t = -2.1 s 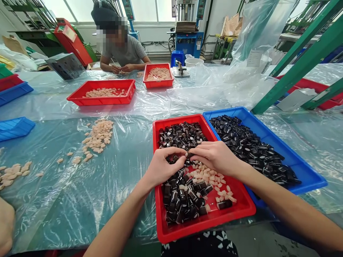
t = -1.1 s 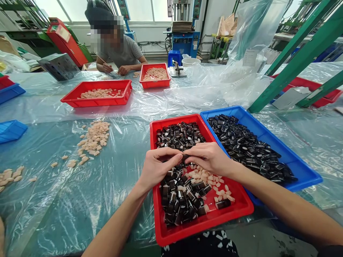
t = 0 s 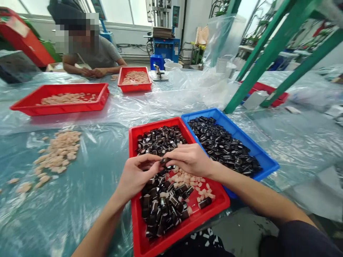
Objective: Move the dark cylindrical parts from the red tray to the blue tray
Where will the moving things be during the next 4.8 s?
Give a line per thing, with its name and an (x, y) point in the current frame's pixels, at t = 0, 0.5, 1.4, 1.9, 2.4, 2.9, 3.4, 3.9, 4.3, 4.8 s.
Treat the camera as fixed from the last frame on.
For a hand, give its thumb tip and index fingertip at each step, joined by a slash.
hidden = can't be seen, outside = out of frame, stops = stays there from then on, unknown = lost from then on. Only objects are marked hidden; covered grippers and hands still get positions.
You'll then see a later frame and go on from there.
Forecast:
dark cylindrical part: hidden hidden hidden hidden (180, 182) (168, 163) (166, 162) (166, 161) (167, 154) (170, 163)
left hand: (163, 164)/(164, 161) (158, 159)/(157, 159) (169, 168)/(173, 168) (168, 167)/(172, 169) (169, 169)/(174, 169) (168, 167)/(172, 161) (166, 163)/(168, 159) (166, 162)/(167, 160) (166, 163)/(166, 154) (165, 168)/(169, 162)
right hand: (167, 164)/(164, 160) (165, 160)/(161, 157) (187, 152)/(186, 152) (194, 188)/(185, 190) (184, 185)/(188, 186) (170, 174)/(167, 173) (162, 174)/(164, 174) (165, 169)/(167, 165) (164, 161)/(168, 165) (166, 168)/(167, 164)

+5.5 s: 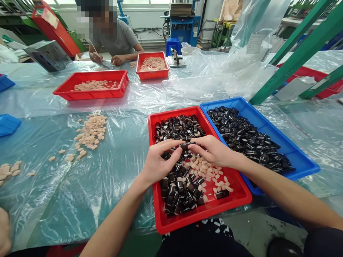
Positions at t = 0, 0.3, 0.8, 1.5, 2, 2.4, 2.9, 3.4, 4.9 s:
dark cylindrical part: (186, 146) (186, 147) (186, 148) (185, 148) (193, 135) (188, 142) (187, 147) (186, 148) hidden
left hand: (181, 149)/(187, 144) (179, 148)/(187, 144) (179, 149)/(185, 147) (178, 151)/(183, 149) (176, 144)/(179, 143) (181, 147)/(183, 144) (178, 148)/(182, 147) (177, 149)/(180, 148) (185, 156)/(191, 158)
right hand: (188, 147)/(196, 154) (187, 148)/(196, 155) (188, 150)/(194, 152) (186, 149)/(193, 154) (194, 136)/(197, 146) (192, 142)/(196, 149) (190, 150)/(191, 151) (189, 150)/(191, 153) (229, 117)/(232, 119)

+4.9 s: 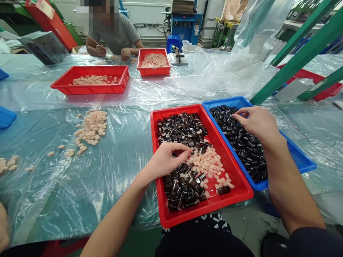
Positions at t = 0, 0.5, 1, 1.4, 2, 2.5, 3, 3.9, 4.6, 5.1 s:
left hand: (188, 153)/(194, 155) (188, 153)/(193, 155) (188, 152)/(193, 153) (188, 150)/(193, 152) (190, 151)/(190, 134) (185, 151)/(194, 139) (187, 152)/(193, 140) (186, 146)/(192, 140) (184, 144)/(189, 141) (185, 144)/(189, 142)
right hand: (231, 115)/(233, 118) (203, 177)/(197, 171) (202, 176)/(199, 175) (193, 165)/(192, 162) (188, 147)/(188, 143) (187, 151)/(193, 150) (188, 147)/(195, 152) (191, 144)/(201, 153) (189, 148)/(197, 154) (191, 146)/(201, 154)

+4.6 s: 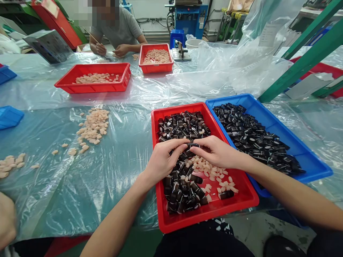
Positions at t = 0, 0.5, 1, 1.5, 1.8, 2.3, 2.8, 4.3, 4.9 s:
right hand: (190, 150)/(199, 157) (192, 148)/(203, 157) (191, 148)/(205, 154) (192, 147)/(204, 154) (191, 148)/(203, 154) (192, 147)/(204, 153) (192, 148)/(203, 153) (193, 143)/(200, 150) (193, 146)/(200, 152)

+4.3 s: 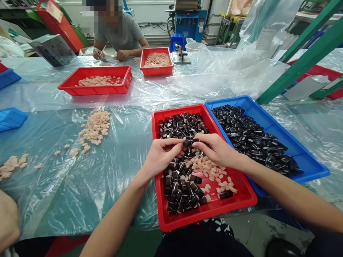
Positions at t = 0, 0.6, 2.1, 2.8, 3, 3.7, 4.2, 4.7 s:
dark cylindrical part: (189, 143) (189, 145) (189, 150) (188, 148) (190, 144) (189, 151) (190, 148) (205, 125)
left hand: (183, 145)/(187, 143) (184, 147)/(188, 145) (181, 150)/(185, 149) (178, 146)/(185, 146) (182, 145)/(188, 143) (184, 151)/(186, 150) (180, 144)/(184, 144) (190, 154)/(195, 154)
right hand: (193, 143)/(199, 151) (193, 146)/(199, 152) (192, 152)/(198, 157) (192, 149)/(193, 154) (193, 146)/(194, 150) (192, 154)/(193, 154) (193, 150)/(191, 150) (207, 129)/(211, 138)

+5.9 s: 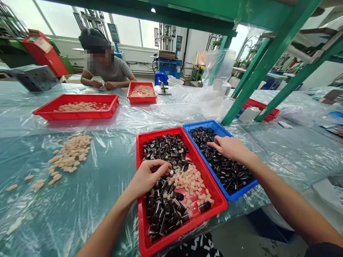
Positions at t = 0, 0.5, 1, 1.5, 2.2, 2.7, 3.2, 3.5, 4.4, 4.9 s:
dark cylindrical part: hidden hidden hidden (176, 165) (171, 168) (171, 172) hidden hidden hidden hidden
left hand: (168, 165)/(171, 169) (169, 165)/(172, 171) (170, 167)/(173, 172) (170, 169)/(175, 164) (170, 169)/(173, 168) (167, 167)/(170, 166) (165, 162)/(167, 163) (162, 160)/(164, 159) (160, 157)/(161, 156) (163, 159)/(165, 159)
right hand: (208, 142)/(217, 146) (187, 168)/(182, 168) (187, 168)/(184, 167) (181, 170)/(175, 168) (172, 174)/(169, 176) (171, 186)/(174, 184) (175, 192)/(178, 187) (172, 174)/(175, 170) (171, 163)/(177, 168) (170, 164)/(174, 169)

